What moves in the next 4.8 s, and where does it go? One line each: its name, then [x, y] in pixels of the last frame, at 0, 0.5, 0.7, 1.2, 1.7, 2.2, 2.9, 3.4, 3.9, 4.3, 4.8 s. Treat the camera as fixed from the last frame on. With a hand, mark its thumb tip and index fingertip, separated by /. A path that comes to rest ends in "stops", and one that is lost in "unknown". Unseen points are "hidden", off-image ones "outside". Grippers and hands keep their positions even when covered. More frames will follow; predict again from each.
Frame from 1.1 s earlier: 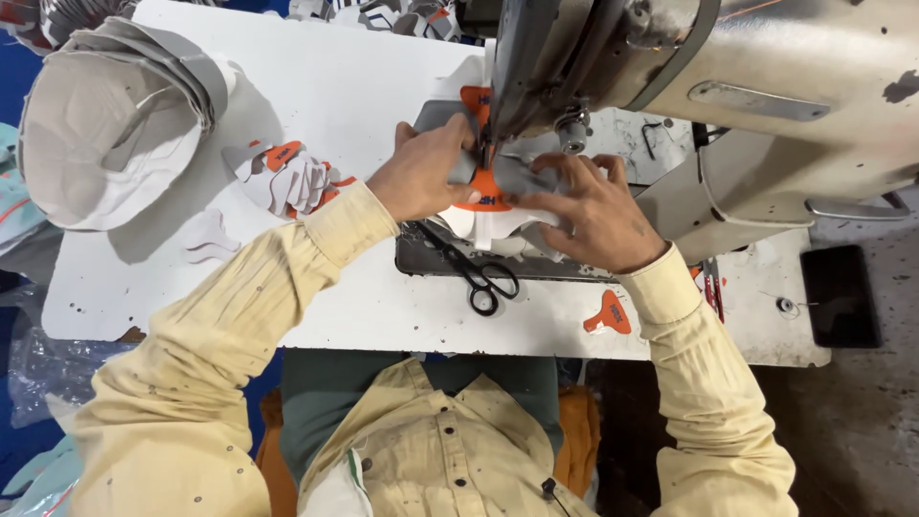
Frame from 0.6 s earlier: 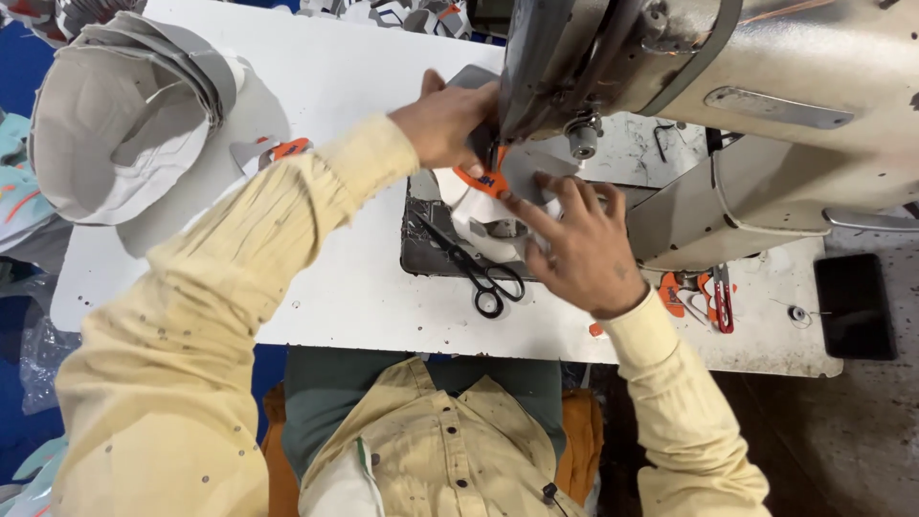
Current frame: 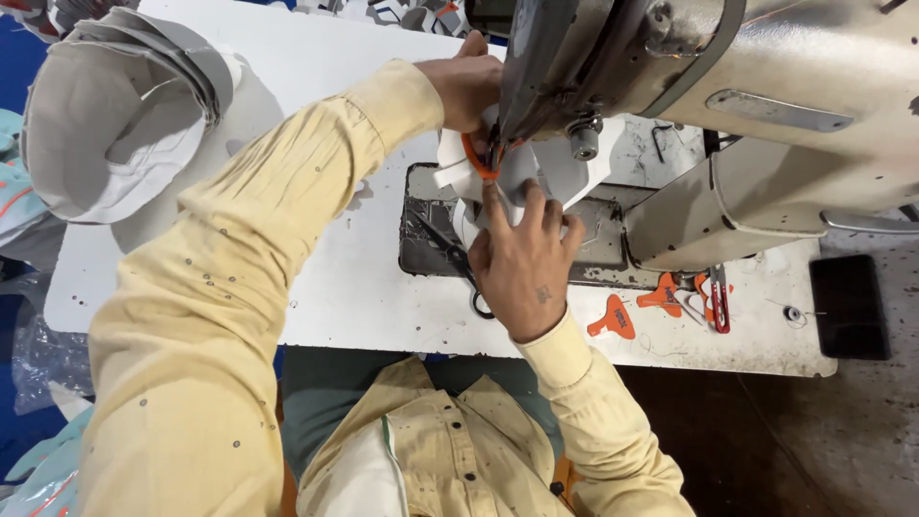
black scissors: [454, 256] [454, 256] [454, 256] [454, 256] [454, 256] [454, 256] [454, 256] [458, 312] [413, 299] [427, 312] [421, 339]
grey and white shoe upper with orange tab: [495, 169] [480, 160] [477, 160] [470, 156] [468, 162] [471, 200] [478, 181] [482, 198] [482, 198] [482, 198] [475, 195]
grey and white shoe upper with orange tab: [478, 70] [483, 65] [478, 70] [474, 67] [462, 76] [399, 173] [400, 165] [404, 172] [388, 180] [390, 100] hidden
left hand: [469, 151]/[520, 113] [465, 161]/[471, 113] [463, 159]/[465, 108] [463, 154]/[467, 105] [460, 171]/[445, 118] [477, 211]/[443, 195] [483, 189]/[445, 175] [403, 237]/[369, 219] [377, 206]/[366, 198] [364, 169]/[340, 141] [480, 199]/[476, 191]
right hand: [489, 236]/[494, 183] [542, 220]/[511, 183] [548, 220]/[511, 180] [546, 219]/[508, 177] [558, 186]/[534, 159] [534, 138]/[527, 119] [550, 226]/[552, 211] [489, 347]/[487, 317] [433, 306]/[447, 290] [437, 311]/[449, 300] [499, 260]/[497, 232]

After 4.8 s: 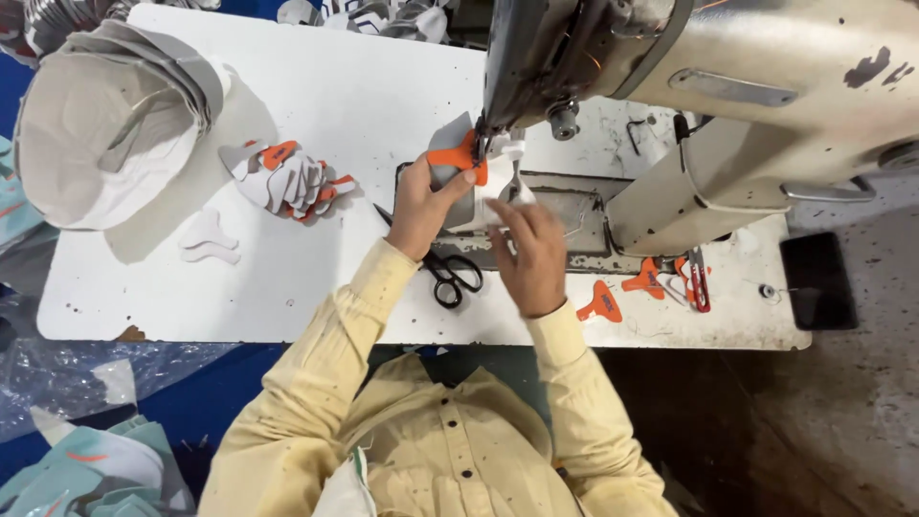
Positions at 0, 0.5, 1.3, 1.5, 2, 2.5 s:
left hand: [472, 172]/[468, 167] [467, 150]/[459, 140] [426, 161]/[418, 148] [425, 162]/[418, 134] [442, 216]/[449, 182] [487, 230]/[482, 192]
right hand: [493, 227]/[490, 198] [498, 214]/[485, 177] [516, 194]/[502, 159] [510, 201]/[498, 163] [517, 195]/[498, 171] [522, 161]/[503, 153]

